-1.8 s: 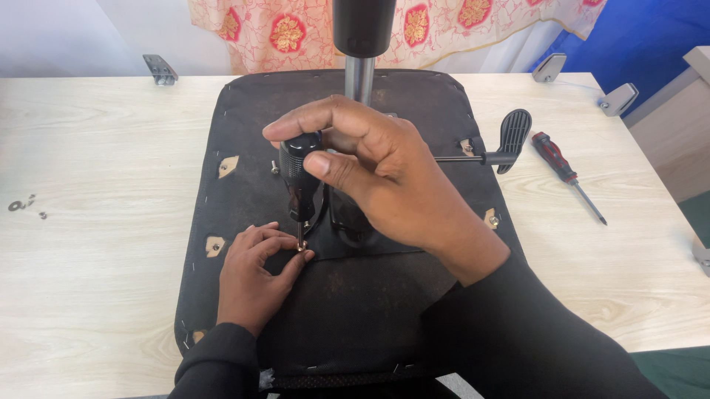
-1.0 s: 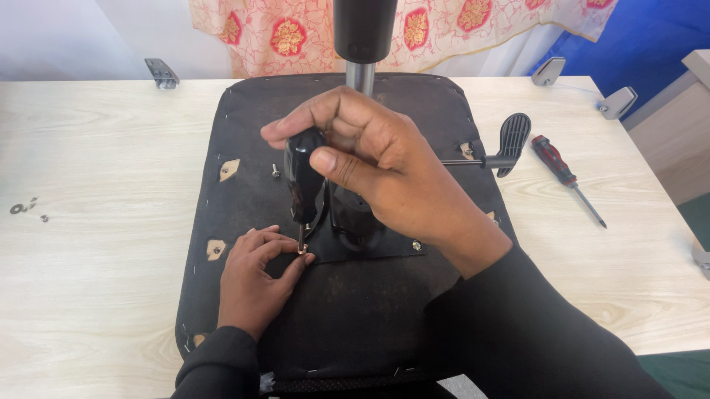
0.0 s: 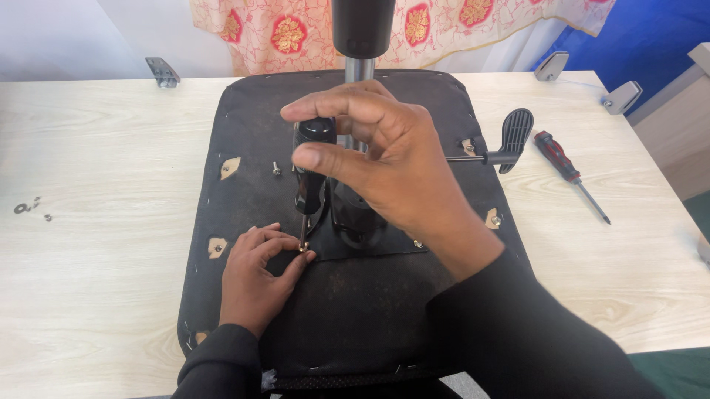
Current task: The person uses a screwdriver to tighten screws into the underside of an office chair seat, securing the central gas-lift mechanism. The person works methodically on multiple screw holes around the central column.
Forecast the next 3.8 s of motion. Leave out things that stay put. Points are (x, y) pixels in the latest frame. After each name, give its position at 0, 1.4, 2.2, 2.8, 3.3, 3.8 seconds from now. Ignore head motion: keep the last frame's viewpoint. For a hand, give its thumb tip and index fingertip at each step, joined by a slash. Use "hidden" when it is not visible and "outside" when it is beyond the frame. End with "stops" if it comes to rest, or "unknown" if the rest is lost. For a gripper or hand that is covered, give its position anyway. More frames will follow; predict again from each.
right hand: (298, 152)/(287, 110) (305, 135)/(296, 97) (285, 151)/(295, 112) (287, 154)/(296, 113) (314, 145)/(294, 111) (304, 145)/(308, 118)

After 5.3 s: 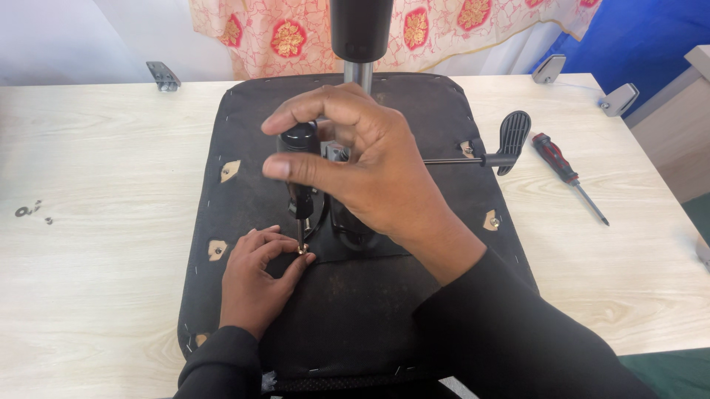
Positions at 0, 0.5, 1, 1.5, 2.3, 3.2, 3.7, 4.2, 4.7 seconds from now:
black-handled screwdriver: (300, 188) (283, 193) (303, 189) (305, 188) (300, 187) (293, 188) (294, 189) (303, 182) (303, 179)
right hand: (275, 166)/(275, 131) (269, 168)/(257, 134) (298, 163)/(283, 130) (275, 166)/(281, 121) (280, 161)/(271, 118) (287, 157)/(264, 126) (270, 179)/(268, 128) (298, 154)/(277, 116) (267, 157)/(278, 113)

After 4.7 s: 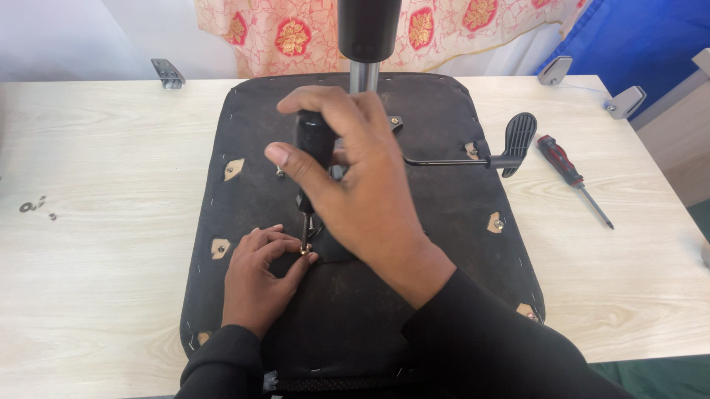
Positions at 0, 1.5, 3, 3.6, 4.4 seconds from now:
black-handled screwdriver: (311, 177) (318, 187) (297, 201) (281, 225) (307, 187)
right hand: (275, 155)/(286, 111) (305, 95)/(304, 131) (229, 103)/(270, 171) (229, 141)/(264, 201) (304, 76)/(303, 143)

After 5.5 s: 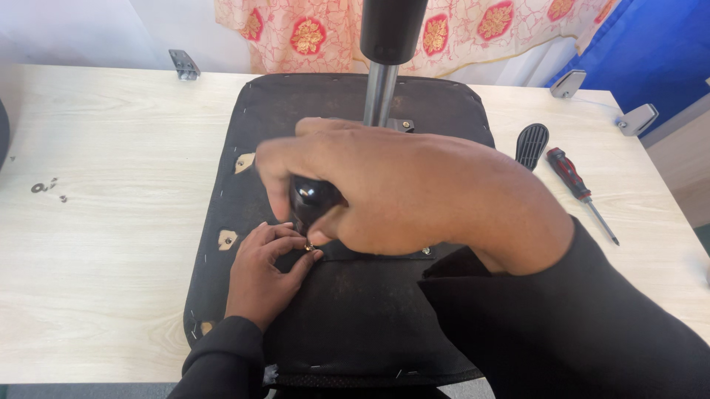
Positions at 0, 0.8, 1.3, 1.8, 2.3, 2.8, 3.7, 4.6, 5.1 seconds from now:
black-handled screwdriver: (311, 204) (285, 183) (309, 180) (305, 185) (320, 186) (397, 174) (458, 183) (569, 199) (554, 203)
silver screw: (309, 246) (309, 247) (310, 247) (305, 251) (305, 252) (294, 240) (315, 182) stops
left hand: (318, 253)/(306, 244) (318, 254)/(308, 247) (318, 253)/(309, 248) (321, 257)/(313, 247) (318, 256)/(310, 246) (310, 241)/(303, 237) (294, 209)/(290, 195) (408, 268)/(409, 246) (427, 272)/(435, 243)
right hand: (319, 240)/(294, 216) (264, 198)/(269, 140) (282, 182)/(270, 124) (305, 182)/(249, 126) (306, 191)/(286, 136) (423, 155)/(441, 103) (542, 159)/(552, 126) (603, 184)/(644, 143) (563, 197)/(600, 148)

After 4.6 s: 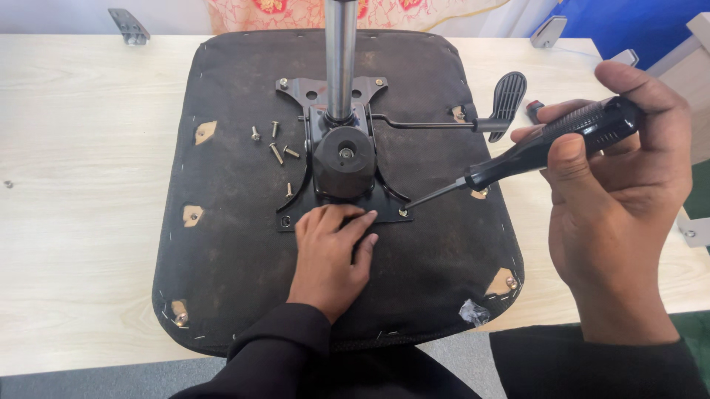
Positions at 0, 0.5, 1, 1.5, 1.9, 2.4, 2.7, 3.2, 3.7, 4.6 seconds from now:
black-handled screwdriver: (524, 155) (508, 160) (501, 166) (480, 158) (462, 173) (453, 150) (454, 157) (448, 153) (447, 156) (461, 158)
left hand: (372, 237)/(372, 215) (392, 241)/(401, 211) (396, 237)/(398, 207) (393, 238)/(395, 206) stops
right hand: (557, 136)/(602, 89) (517, 152)/(556, 96) (507, 165)/(538, 111) (491, 115)/(506, 112) (513, 95)/(497, 155) (491, 56)/(471, 111) (514, 58)/(472, 108) (520, 69)/(462, 135) (497, 73)/(454, 127) (528, 75)/(495, 104)

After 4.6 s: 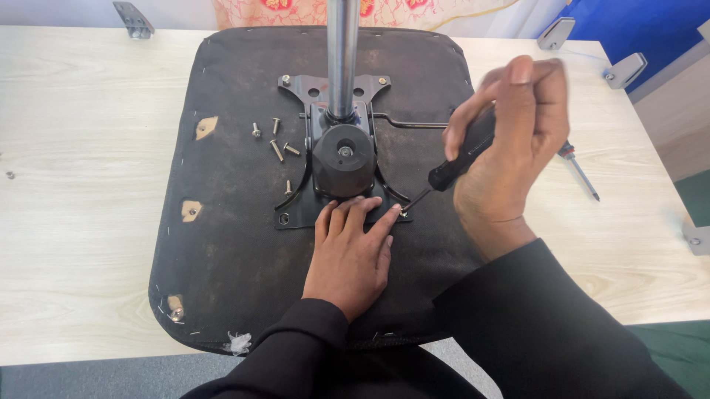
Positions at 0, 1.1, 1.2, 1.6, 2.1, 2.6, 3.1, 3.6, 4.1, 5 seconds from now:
black-handled screwdriver: (461, 157) (463, 149) (459, 157) (430, 152) (430, 160) (421, 165) (422, 154) (437, 145) (438, 152) (480, 142)
right hand: (532, 73)/(498, 103) (559, 48)/(497, 124) (558, 36)/(503, 138) (450, 52)/(429, 116) (416, 134)/(435, 138) (419, 186)/(401, 162) (417, 124)/(403, 126) (462, 101)/(430, 97) (461, 117)/(428, 104) (531, 111)/(537, 76)

